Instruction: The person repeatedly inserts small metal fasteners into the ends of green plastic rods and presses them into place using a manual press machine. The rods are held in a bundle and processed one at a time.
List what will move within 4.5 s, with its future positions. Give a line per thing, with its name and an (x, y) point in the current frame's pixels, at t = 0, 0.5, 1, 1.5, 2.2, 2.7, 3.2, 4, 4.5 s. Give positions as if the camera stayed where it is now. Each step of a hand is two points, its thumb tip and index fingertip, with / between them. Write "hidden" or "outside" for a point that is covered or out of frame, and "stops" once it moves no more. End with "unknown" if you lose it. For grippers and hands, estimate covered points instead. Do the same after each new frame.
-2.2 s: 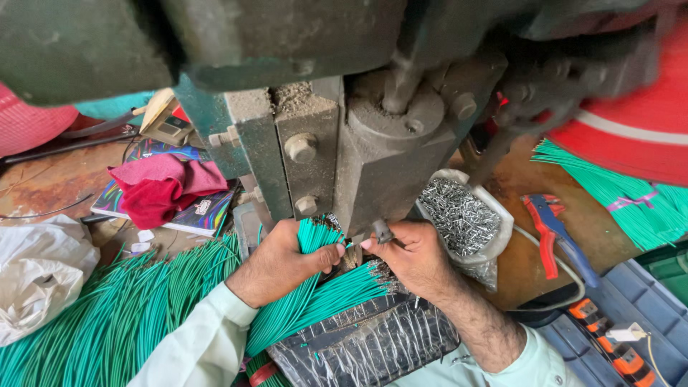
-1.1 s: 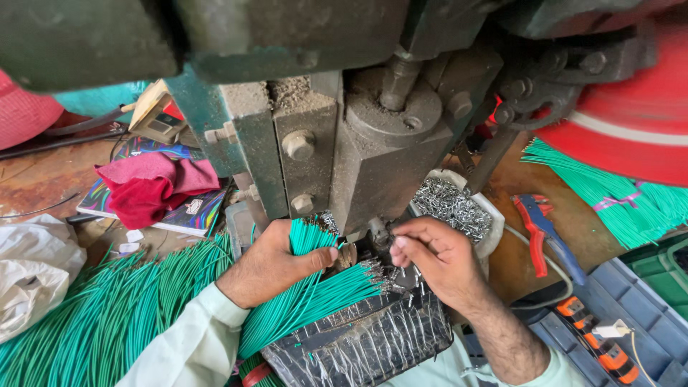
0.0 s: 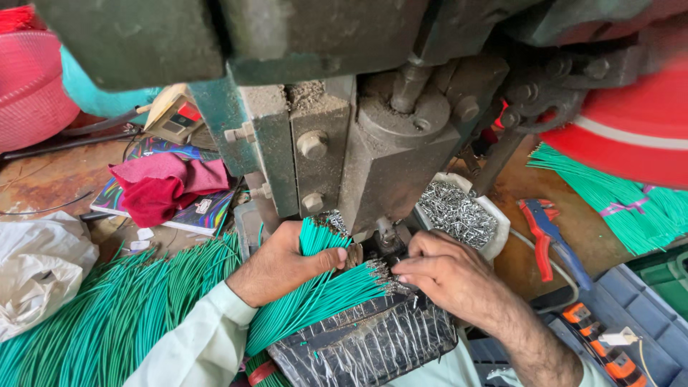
right hand: (406, 279)/(401, 271) (414, 257)/(409, 250) (416, 270)/(416, 265) (426, 251)/(420, 239) (366, 245)/(372, 250) (394, 265)/(385, 258) (412, 273)/(420, 270) (366, 243)/(371, 247) (418, 272)/(413, 262)

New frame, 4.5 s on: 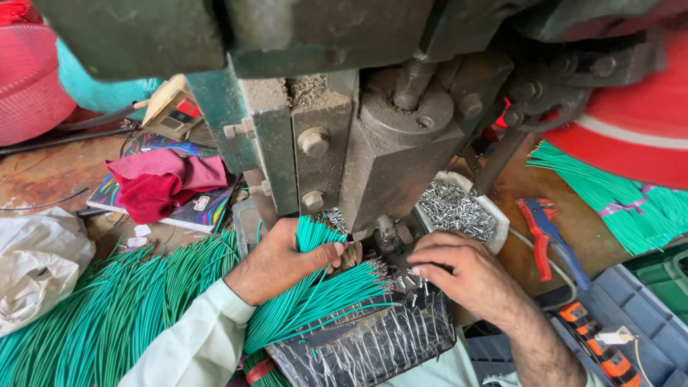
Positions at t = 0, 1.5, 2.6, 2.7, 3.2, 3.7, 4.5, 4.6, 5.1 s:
right hand: (419, 272)/(415, 261) (409, 262)/(403, 253) (367, 245)/(367, 245) (381, 256)/(372, 248) (417, 265)/(421, 264) (368, 242)/(372, 244) (425, 277)/(422, 266) (423, 279)/(419, 270) (374, 242)/(370, 240)

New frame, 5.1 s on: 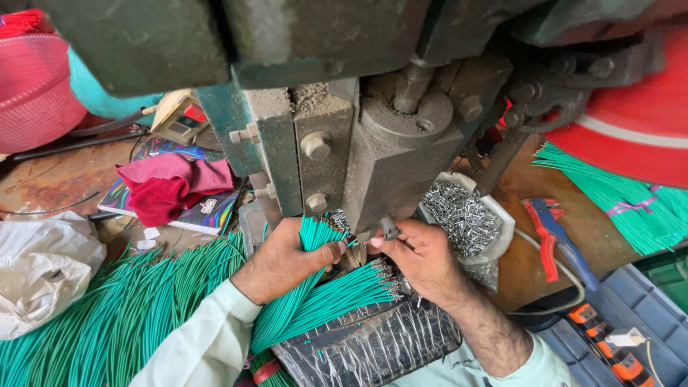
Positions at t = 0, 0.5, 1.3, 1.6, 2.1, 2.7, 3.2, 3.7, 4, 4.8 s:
right hand: (378, 243)/(375, 242) (375, 252)/(371, 246) (387, 244)/(376, 240) (371, 243)/(375, 247) (407, 267)/(400, 261) (382, 246)/(376, 238) (372, 246)/(373, 245) (411, 287)/(409, 277) (395, 245)/(388, 242) (385, 264)/(375, 254)

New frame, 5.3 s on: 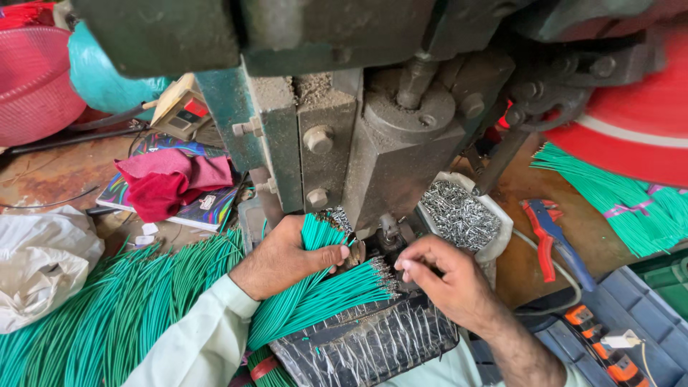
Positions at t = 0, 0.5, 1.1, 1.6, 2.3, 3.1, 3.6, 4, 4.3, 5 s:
right hand: (406, 268)/(402, 263) (372, 242)/(375, 243) (409, 240)/(399, 234) (472, 216)/(465, 206) (439, 252)/(440, 249) (371, 243)/(374, 246) (407, 266)/(397, 258) (425, 262)/(422, 255) (416, 246)/(413, 239) (373, 242)/(375, 242)

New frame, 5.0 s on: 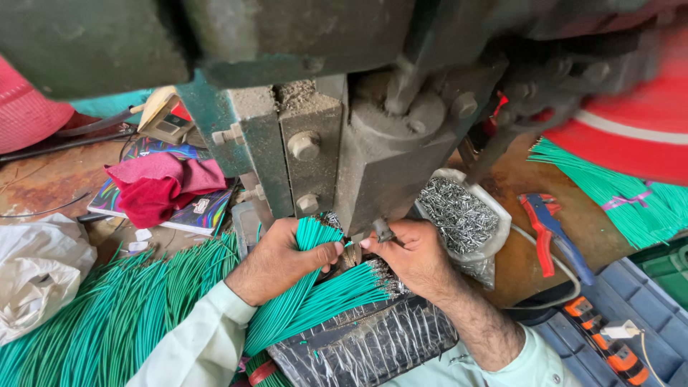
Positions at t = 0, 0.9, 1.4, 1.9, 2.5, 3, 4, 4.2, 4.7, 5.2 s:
right hand: (368, 243)/(370, 242) (424, 252)/(418, 249) (371, 244)/(369, 240) (368, 242)/(372, 243) (406, 277)/(397, 270) (416, 259)/(411, 251) (369, 249)/(365, 244) (396, 261)/(390, 253) (410, 256)/(409, 251) (372, 242)/(368, 240)

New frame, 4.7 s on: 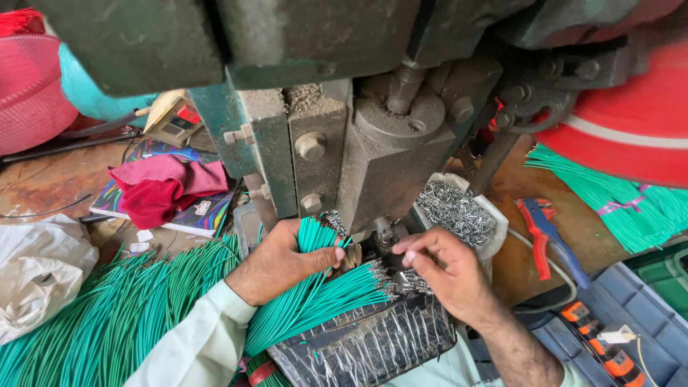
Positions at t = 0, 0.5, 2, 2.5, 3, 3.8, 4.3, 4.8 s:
right hand: (409, 258)/(408, 253) (372, 243)/(368, 241) (414, 245)/(408, 240) (370, 240)/(369, 243) (366, 242)/(367, 248) (364, 242)/(364, 248) (414, 270)/(411, 264) (403, 241)/(396, 236)

